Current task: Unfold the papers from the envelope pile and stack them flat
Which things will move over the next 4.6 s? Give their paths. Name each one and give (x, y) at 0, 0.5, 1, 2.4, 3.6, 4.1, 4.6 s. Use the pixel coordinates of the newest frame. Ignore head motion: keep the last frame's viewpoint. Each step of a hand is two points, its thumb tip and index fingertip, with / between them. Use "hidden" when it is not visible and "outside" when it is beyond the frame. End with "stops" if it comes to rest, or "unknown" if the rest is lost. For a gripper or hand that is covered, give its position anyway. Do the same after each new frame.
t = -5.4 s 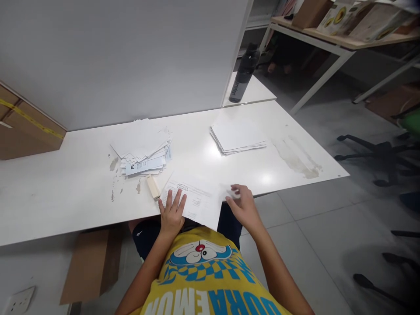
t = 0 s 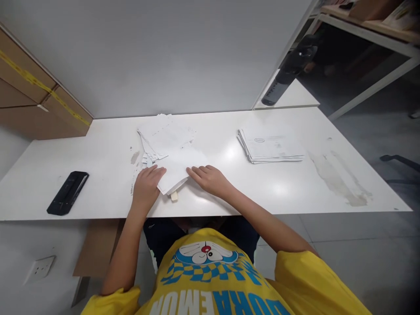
plain white paper sheets: (176, 171) (58, 191) (157, 209) (213, 206) hidden hidden (277, 146)
white sheets with printed table: hidden hidden hidden hidden hidden (172, 146) (204, 157)
cream stapler: (174, 196) (174, 196) hidden hidden (182, 202) (185, 199) (185, 199)
left hand: (158, 178)/(167, 170) (21, 223)/(67, 192) (140, 215)/(132, 214) (178, 186)/(180, 175) (175, 191)/(175, 176) (175, 162)/(173, 151) (192, 170)/(194, 166)
right hand: (200, 174)/(188, 170) (188, 147)/(183, 138) (195, 143)/(191, 141) (233, 198)/(230, 196) unknown

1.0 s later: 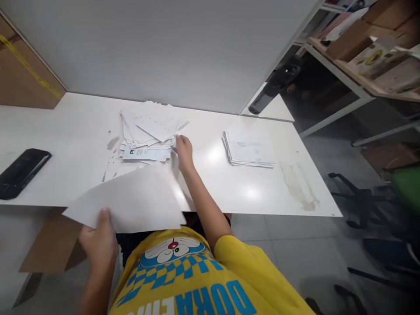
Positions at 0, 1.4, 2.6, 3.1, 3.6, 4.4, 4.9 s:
plain white paper sheets: (131, 201) (189, 202) hidden hidden (258, 153) stops
white sheets with printed table: hidden hidden hidden (158, 137) (188, 154) (202, 200) (203, 198)
left hand: (110, 207)/(101, 205) (158, 179)/(161, 168) (154, 184)/(156, 169) (158, 155)/(157, 142) (174, 164)/(178, 161) (143, 151)/(150, 146) (141, 151)/(146, 149)
right hand: (181, 138)/(177, 135) (210, 196)/(208, 195) unknown

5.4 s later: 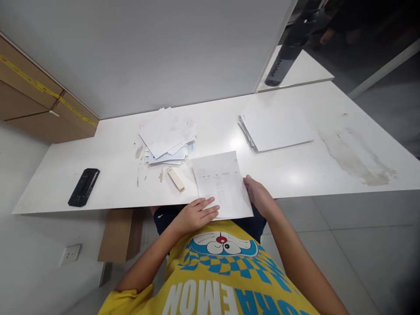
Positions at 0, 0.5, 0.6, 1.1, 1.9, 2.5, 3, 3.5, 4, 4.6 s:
white sheets with printed table: (221, 186) (218, 186) (216, 183) (228, 176) (212, 196) hidden hidden (278, 127) stops
white sheets with oval stamp: (163, 133) (163, 133) (163, 133) (163, 133) (163, 133) (163, 133) (163, 133) (160, 130) (213, 164) (235, 198)
left hand: (208, 216)/(219, 216) (203, 192)/(197, 168) (203, 185)/(210, 181) (208, 186)/(208, 181) (179, 180)/(184, 170) (178, 180)/(180, 168) (174, 176)/(176, 165) (175, 148)/(171, 136) (216, 183)/(220, 171) (196, 163)/(195, 155)
right hand: (241, 178)/(232, 181) (250, 182)/(233, 179) (244, 183)/(226, 178) (251, 174)/(249, 167) (232, 186)/(229, 184) unknown

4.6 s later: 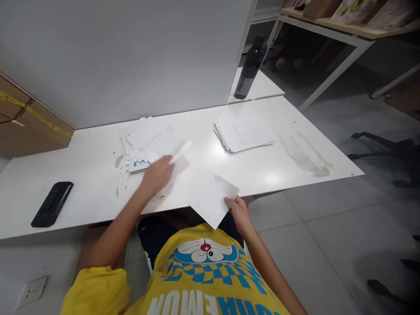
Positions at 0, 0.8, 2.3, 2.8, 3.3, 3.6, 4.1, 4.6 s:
white sheets with oval stamp: (214, 199) (219, 187) (192, 198) (215, 169) (241, 137) stops
white sheets with round stamp: hidden hidden (153, 145) (153, 145) (154, 143) (162, 159) (205, 180) (203, 178)
left hand: (177, 169)/(176, 162) (189, 192)/(190, 183) (162, 202)/(161, 189) (163, 201)/(159, 187) (158, 156)/(156, 148) (166, 173)/(170, 172) (146, 157)/(145, 152) (155, 164)/(151, 152)
right hand: (224, 195)/(221, 192) (233, 185)/(235, 180) (207, 191)/(206, 177) unknown

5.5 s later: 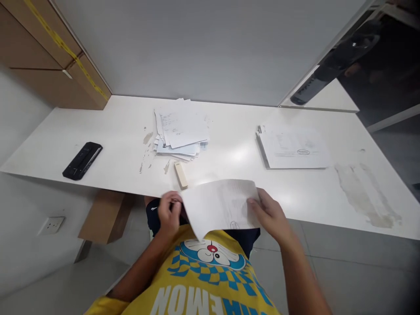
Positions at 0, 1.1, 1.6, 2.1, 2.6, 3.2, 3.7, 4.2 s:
white sheets with round stamp: (220, 207) hidden (299, 140) stops
white sheets with handwriting: (180, 125) (180, 125) (180, 125) (181, 125) (213, 160) (246, 177) (261, 179) (249, 176)
left hand: (172, 197)/(174, 191) (187, 185)/(185, 166) (185, 184)/(187, 168) (180, 146)/(176, 132) (202, 179)/(217, 177) (216, 169)/(205, 153) (215, 169)/(212, 175) unknown

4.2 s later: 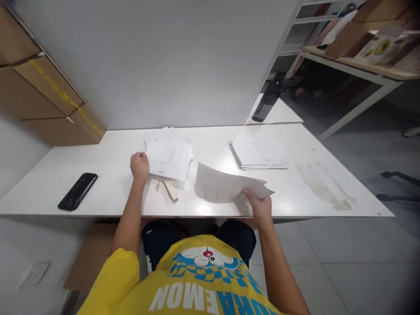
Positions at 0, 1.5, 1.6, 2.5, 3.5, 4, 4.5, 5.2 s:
white sheets with handwriting: (230, 186) (214, 210) (209, 215) (202, 211) (245, 167) (262, 150) stops
white printed form sheet: hidden (170, 170) (170, 166) (168, 154) (168, 154) (169, 156) (190, 172) (214, 187)
right hand: (244, 190)/(247, 188) (239, 209)/(238, 212) (233, 211)/(233, 216) (224, 204)/(224, 205) unknown

